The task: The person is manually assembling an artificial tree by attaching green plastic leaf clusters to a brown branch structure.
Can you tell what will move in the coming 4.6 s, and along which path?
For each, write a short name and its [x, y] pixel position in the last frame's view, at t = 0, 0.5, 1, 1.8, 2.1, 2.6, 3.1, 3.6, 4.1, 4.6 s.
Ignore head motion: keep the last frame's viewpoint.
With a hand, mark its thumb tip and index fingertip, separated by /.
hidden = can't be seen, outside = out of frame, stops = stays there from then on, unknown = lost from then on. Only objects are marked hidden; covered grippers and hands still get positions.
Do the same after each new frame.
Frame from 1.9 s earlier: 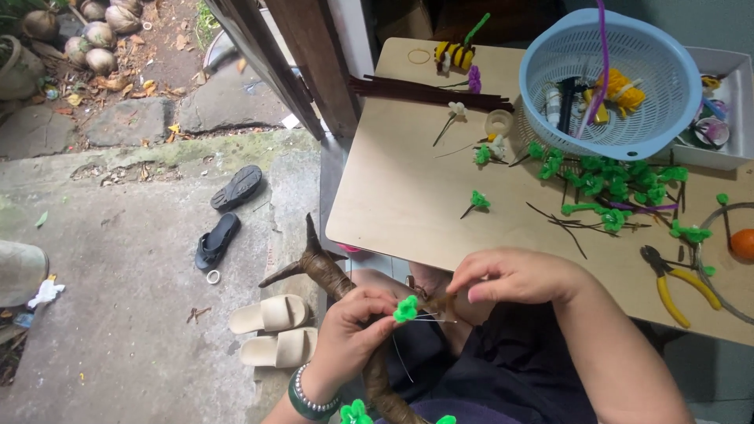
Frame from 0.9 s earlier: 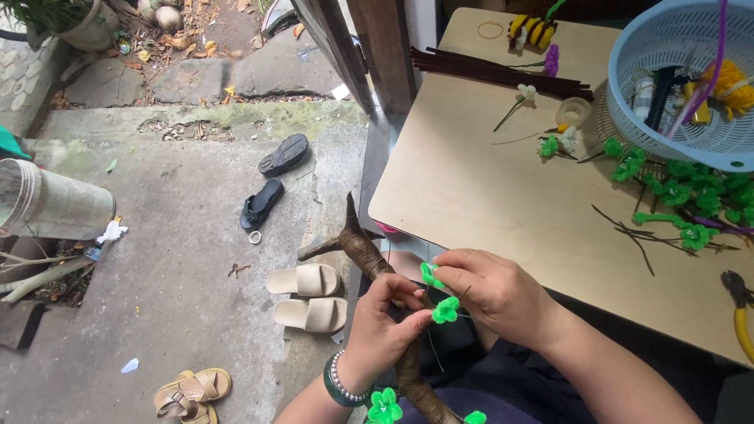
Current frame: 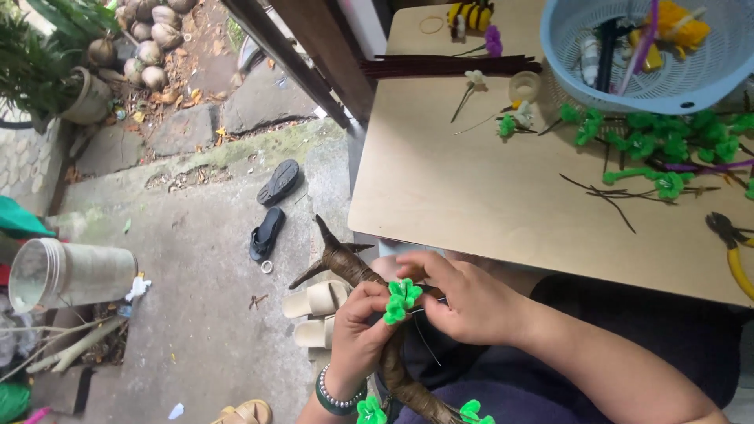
green pipe-cleaner flower on a stem: [405, 292] [402, 293] [395, 294] [398, 297] [395, 298] [397, 292] [388, 295] stops
thin brown twig: hidden hidden hidden hidden [614, 196] [616, 198] [413, 278] [400, 289] [407, 286] hidden
right hand: [425, 302]/[400, 272] [409, 314]/[416, 311] [408, 308]/[411, 299] [460, 262]/[450, 255] [454, 260]/[448, 244] [621, 211]/[626, 212] [422, 275]/[415, 273] [406, 291]/[409, 296] [400, 300]/[396, 302] [401, 307]/[398, 307]

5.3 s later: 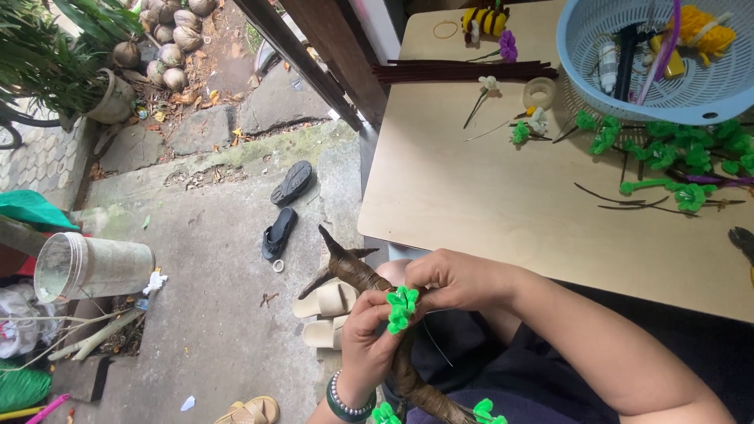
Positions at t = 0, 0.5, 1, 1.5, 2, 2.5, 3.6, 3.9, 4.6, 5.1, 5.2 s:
brown artificial tree with green flowers: [401, 356] [396, 359] [396, 365] [388, 358] [387, 369] [386, 377] [387, 368] [389, 368] [389, 374] [386, 365] [385, 364]
green pipe-cleaner flower on a stem: [403, 302] [401, 311] [399, 313] [405, 321] [401, 334] [389, 354] [374, 344] [380, 337] [363, 335] [373, 321] [380, 319]
left hand: [406, 317]/[407, 311] [403, 319]/[395, 323] [398, 329]/[393, 322] [390, 320]/[397, 316] [389, 337]/[396, 330] [379, 338]/[388, 348] [393, 339]/[388, 336] [392, 325]/[393, 338] [386, 323]/[372, 338] [385, 327]/[384, 321] [379, 328]/[386, 320]
right hand: [411, 318]/[406, 316] [408, 316]/[401, 316] [404, 319]/[396, 317] [400, 317]/[397, 319] [400, 326]/[395, 329] [391, 332]/[386, 337] [393, 332]/[391, 335] [395, 330]/[388, 332] [385, 332]/[384, 333] [389, 323]/[385, 323] [388, 318]/[386, 321]

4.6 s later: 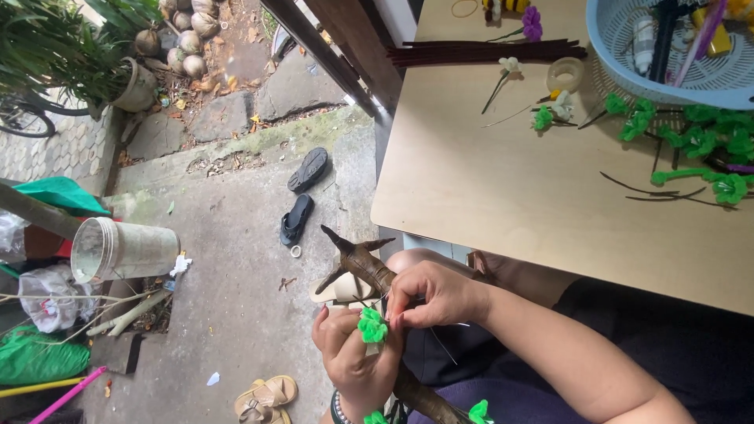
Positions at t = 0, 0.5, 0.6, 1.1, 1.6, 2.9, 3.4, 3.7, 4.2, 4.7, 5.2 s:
brown artificial tree with green flowers: [398, 365] [396, 356] [394, 355] [395, 360] [397, 369] [396, 354] [393, 348] [389, 338] [316, 288] [329, 283] [387, 316]
green pipe-cleaner flower on a stem: [372, 326] [383, 313] [389, 311] [391, 312] [383, 336] [376, 329] [385, 318] [374, 291] [344, 208] [387, 228] [434, 250]
left hand: [396, 315]/[382, 330] [395, 319]/[394, 312] [388, 320]/[396, 312] [408, 316]/[384, 322] [394, 326]/[389, 328] [384, 320]/[385, 317] [394, 307]/[395, 308] [354, 317]/[349, 300] [408, 320]/[335, 287] [332, 338]/[282, 294] outside
right hand: [394, 324]/[394, 324] [398, 314]/[395, 314] [397, 311]/[396, 313] [395, 312]/[404, 320] [401, 322]/[391, 323] [397, 319]/[394, 319] [397, 311]/[397, 311] [393, 296]/[396, 299] [350, 247]/[354, 246] [369, 265]/[372, 269] [412, 294]/[415, 297]

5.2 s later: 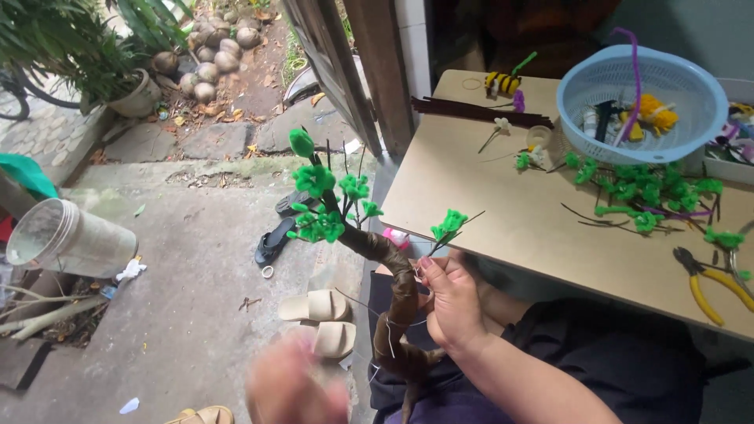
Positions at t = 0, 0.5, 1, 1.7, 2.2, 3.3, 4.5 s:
brown artificial tree with green flowers: [401, 277] [372, 257] [376, 243] [360, 205] [408, 253] [415, 241] [411, 221]
green pipe-cleaner flower on a stem: [449, 225] [417, 247] [431, 238] [428, 189] [436, 231] [424, 238] [422, 263]
left hand: [349, 357]/[316, 336] [378, 304]/[384, 278] [382, 265]/[392, 256] [373, 212]/[383, 205] [403, 252]/[403, 248] [415, 249]/[407, 245] [410, 266]/[398, 265]
right hand: [425, 259]/[427, 263] [383, 269]/[382, 279] [391, 260]/[387, 262] [390, 241]/[394, 246] [426, 240]/[431, 244] [421, 257]/[411, 239] [410, 270]/[407, 258]

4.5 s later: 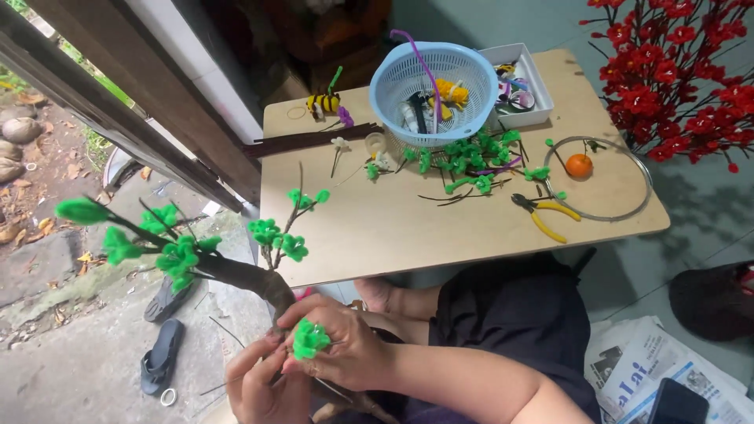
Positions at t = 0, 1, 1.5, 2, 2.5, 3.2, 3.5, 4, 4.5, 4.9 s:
brown artificial tree with green flowers: [277, 300] [259, 297] [293, 311] [300, 310] [278, 285] [278, 284] [250, 267] [267, 255] [285, 281] [282, 302]
green pipe-cleaner flower on a stem: [310, 338] [292, 310] [360, 336] [369, 338] [339, 294] [328, 295] [271, 264] [354, 247] [352, 246] [371, 251]
small green bud on a stem: [527, 174] [528, 176] [499, 182] [461, 190] [309, 264] [392, 210] [390, 212] [384, 216] stops
left hand: [300, 346]/[286, 352] [271, 309]/[268, 328] [317, 336]/[297, 364] [325, 337]/[307, 364] [299, 310]/[280, 327] [292, 306]/[262, 326] [255, 281]/[228, 296] [282, 259]/[270, 261] [305, 285]/[278, 275] [310, 300]/[287, 274]
right hand: [294, 362]/[289, 346] [533, 182]/[532, 181] unknown

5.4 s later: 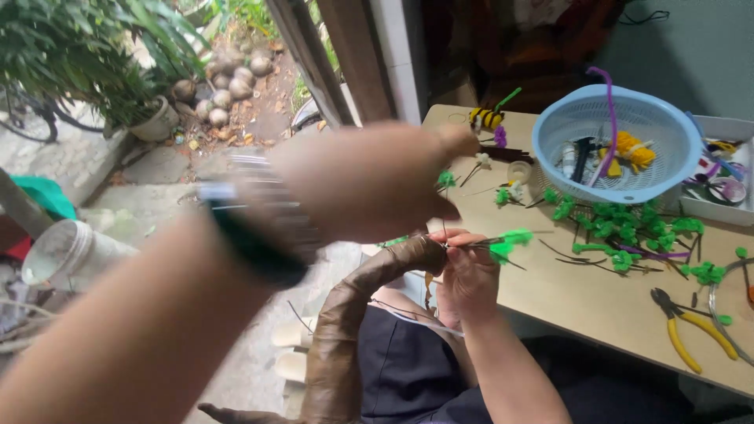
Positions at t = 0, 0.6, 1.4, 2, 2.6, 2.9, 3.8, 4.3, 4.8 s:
brown artificial tree with green flowers: [389, 265] [451, 187] [395, 222] [387, 187] [368, 207] [363, 211] [397, 213] [387, 271] [340, 247]
green pipe-cleaner flower on a stem: [510, 244] [497, 223] [477, 222] [479, 238] [463, 217] [477, 216] [463, 297] [386, 305] [339, 212]
left hand: [444, 211]/[465, 143] [417, 295]/[404, 275] [402, 189]/[430, 218] [422, 209]/[417, 188] [425, 221]/[422, 205] [462, 246]/[314, 157] [413, 238]/[418, 243] [368, 265]/[390, 272] [294, 335]/[296, 332]
right hand: [453, 246]/[454, 243] [469, 205]/[460, 196] [433, 232]/[431, 228] [435, 223]/[442, 214] [425, 219]/[436, 224] [432, 217]/[438, 219] [437, 261]/[427, 252] [394, 290]/[390, 290] [359, 225]/[354, 224]

